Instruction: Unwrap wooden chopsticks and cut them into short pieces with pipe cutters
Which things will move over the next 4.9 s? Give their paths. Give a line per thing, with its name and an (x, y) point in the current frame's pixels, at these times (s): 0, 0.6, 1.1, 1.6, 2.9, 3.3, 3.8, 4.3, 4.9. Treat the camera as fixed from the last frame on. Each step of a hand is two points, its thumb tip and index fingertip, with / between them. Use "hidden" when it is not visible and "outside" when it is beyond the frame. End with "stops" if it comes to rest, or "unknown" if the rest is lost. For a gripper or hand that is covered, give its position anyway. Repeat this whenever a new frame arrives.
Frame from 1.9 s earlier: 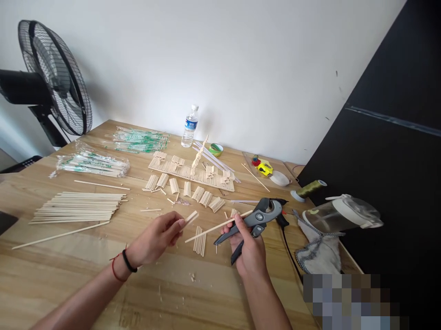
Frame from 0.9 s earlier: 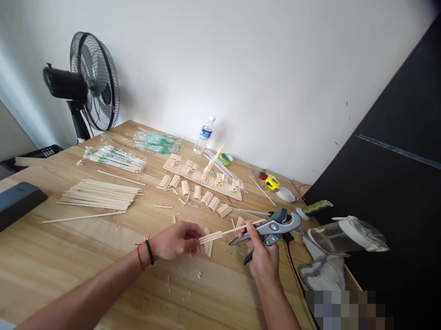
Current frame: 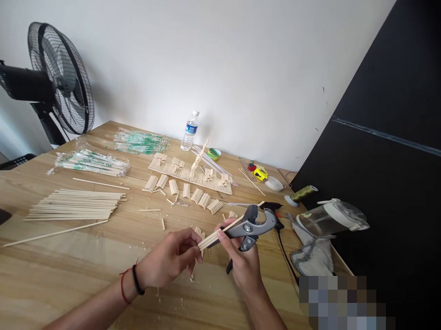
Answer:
gray pipe cutter: (245, 230) (237, 234) (237, 236) (238, 239) (221, 242) (217, 242) (218, 231) (204, 238) (199, 247)
chopstick measuring jig with end blocks: (200, 247) (197, 250) (198, 250) (199, 249) (200, 242) (199, 244) (191, 229) (179, 227) (167, 226)
bare wooden chopstick: (232, 225) (228, 226) (229, 225) (230, 227) (240, 225) (242, 228) (224, 213) (212, 212) (203, 212)
left hand: (205, 250)/(201, 253) (208, 247)/(195, 265) (207, 246)/(198, 269) (205, 247)/(199, 265) (199, 245)/(191, 259) (198, 246)/(193, 259) (191, 228)/(185, 243) (185, 227)/(192, 208) (199, 246)/(204, 232)
right hand: (219, 230)/(223, 224) (211, 238)/(215, 231) (211, 239)/(216, 233) (210, 243)/(215, 234) (219, 235)/(215, 225) (219, 236)/(213, 233) (216, 233)/(219, 241) (207, 242)/(207, 246) (201, 248)/(196, 250)

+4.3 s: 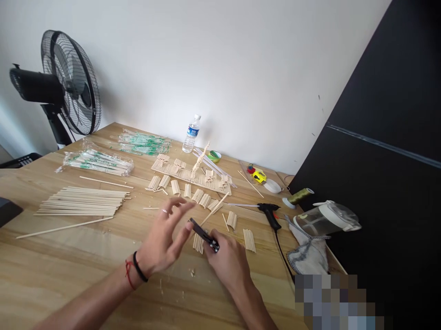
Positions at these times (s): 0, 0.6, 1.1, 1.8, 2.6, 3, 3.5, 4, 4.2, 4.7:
gray pipe cutter: (205, 237) (200, 244) (201, 246) (205, 234) (241, 229) (242, 228) stops
chopstick measuring jig with end blocks: (184, 224) (174, 223) stops
bare wooden chopstick: (213, 212) (205, 211) (213, 215) (173, 185) (215, 232) (218, 229) (218, 229) (220, 229) stops
short cut chopstick piece: hidden hidden hidden (180, 249) (180, 249) (180, 249) (181, 250) (183, 251) (183, 249) (196, 237)
left hand: (189, 223)/(196, 206) (201, 242)/(206, 229) (197, 240)/(206, 231) (181, 218)/(187, 210) (196, 245)/(201, 245) (176, 247)/(171, 251) (182, 242)/(178, 250) (176, 264)/(192, 249) (177, 262)/(189, 251) (188, 246)/(195, 239)
right hand: (208, 240)/(208, 243) (202, 246)/(197, 248) (199, 243)/(198, 251) (207, 238)/(207, 244) (219, 225)/(216, 230) (222, 222)/(220, 230) (220, 222)/(218, 229) (223, 221)/(221, 229) stops

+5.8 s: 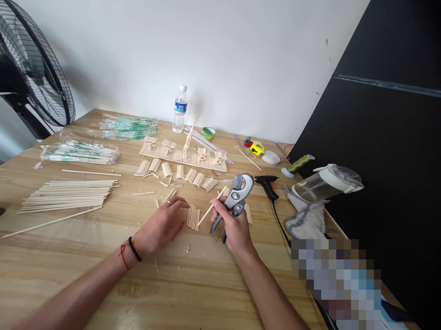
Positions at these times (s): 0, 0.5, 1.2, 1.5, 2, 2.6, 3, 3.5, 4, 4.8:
gray pipe cutter: (235, 200) (234, 201) (238, 202) (239, 202) (232, 200) (231, 200) (230, 202) (236, 198) (214, 212) (209, 209)
chopstick measuring jig with end blocks: (165, 202) (160, 207) (183, 230) (183, 232) (182, 228) (182, 227) (182, 225) (179, 218) stops
left hand: (180, 217)/(189, 209) (166, 202)/(163, 204) (198, 228)/(193, 233) (198, 228)/(197, 230) (195, 227)/(194, 230) (193, 225)/(192, 231) (195, 220)/(185, 237) (187, 215)/(180, 231) (188, 219)/(184, 234) (186, 219)/(181, 233)
right hand: (213, 199)/(214, 205) (213, 199)/(213, 205) (218, 197)/(216, 200) (216, 198)/(216, 199) (210, 202)/(215, 201) (209, 203)/(213, 201) (207, 205)/(210, 206) (226, 198)/(224, 197) (217, 209)/(210, 202) (214, 210)/(210, 213)

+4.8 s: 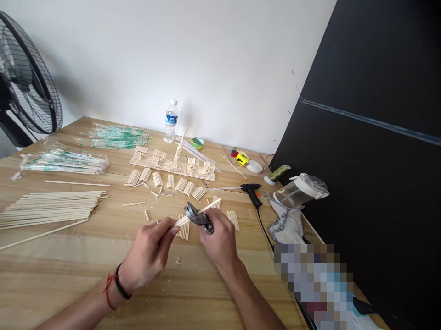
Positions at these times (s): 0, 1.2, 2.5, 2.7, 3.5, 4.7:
gray pipe cutter: (199, 218) (182, 232) (180, 229) (189, 226) (220, 209) (201, 208)
chopstick measuring jig with end blocks: (173, 228) (142, 222) stops
bare wooden chopstick: (203, 210) (177, 208) (164, 192) (159, 194) (200, 216) (196, 231)
short cut chopstick piece: hidden hidden hidden (161, 242) (161, 242) (177, 225)
left hand: (176, 229)/(171, 244) (174, 229)/(183, 222) (162, 222)/(172, 213) (158, 214)/(169, 213) (147, 252)/(183, 232) (175, 231)/(186, 213)
right hand: (203, 219)/(200, 222) (179, 230)/(180, 232) (184, 231)/(184, 234) (186, 228)/(187, 232) (201, 208)/(202, 217) (195, 220)/(204, 229)

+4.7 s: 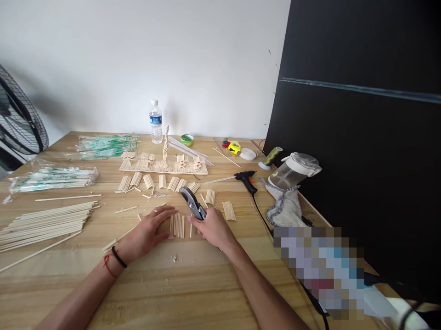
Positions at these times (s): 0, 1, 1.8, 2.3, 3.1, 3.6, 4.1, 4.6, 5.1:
gray pipe cutter: (194, 204) (192, 212) (189, 219) (188, 218) (198, 205) stops
left hand: (170, 231)/(179, 212) (168, 232)/(179, 214) (169, 234)/(178, 215) (171, 237)/(175, 213) (179, 239)/(181, 212) (179, 238)/(183, 212) (178, 240)/(183, 212) (172, 236)/(179, 213) (171, 234)/(179, 213)
right hand: (189, 217)/(199, 225) (189, 231)/(191, 219) (188, 241)/(189, 220) (185, 239)/(187, 220) (188, 213)/(194, 219) (187, 215)/(190, 218) stops

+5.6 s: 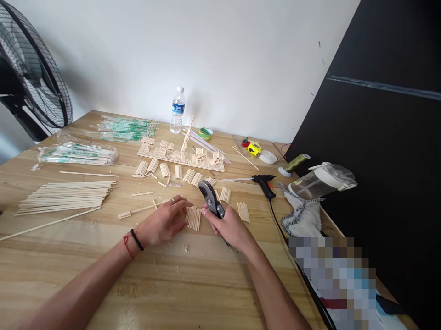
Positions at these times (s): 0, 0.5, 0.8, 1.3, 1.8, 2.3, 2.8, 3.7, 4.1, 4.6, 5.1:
gray pipe cutter: (212, 201) (215, 199) (216, 200) (215, 201) (216, 200) (215, 200) (216, 203) (226, 199) (230, 199) (222, 200) (217, 202)
chopstick measuring jig with end blocks: (149, 207) (149, 207) (149, 207) (149, 207) (149, 207) (149, 207) (149, 207) (173, 212) (176, 221) stops
thin chopstick offcut: (142, 193) (142, 193) (142, 193) (142, 193) (142, 193) (138, 196) (190, 211) (199, 213) (197, 213) (199, 213) (195, 212)
tiny chopstick stub: (154, 204) (154, 204) (154, 204) (150, 204) (146, 196) (141, 188) stops
left hand: (185, 221)/(196, 208) (149, 185)/(149, 189) (144, 192)/(147, 195) (147, 200)/(151, 206) (136, 188)/(140, 191) (136, 194)/(136, 198) (181, 210)/(179, 216) (179, 208)/(176, 216) (190, 223)/(190, 226) (194, 224)/(195, 224) (192, 221)/(195, 222)
right hand: (202, 208)/(203, 213) (205, 206)/(206, 214) (204, 205)/(208, 214) (204, 206)/(208, 215) (204, 205)/(207, 214) (204, 206)/(207, 215) (198, 209)/(196, 213) (206, 202)/(211, 221) (208, 200)/(211, 218) (200, 206)/(209, 205) (196, 209)/(206, 206)

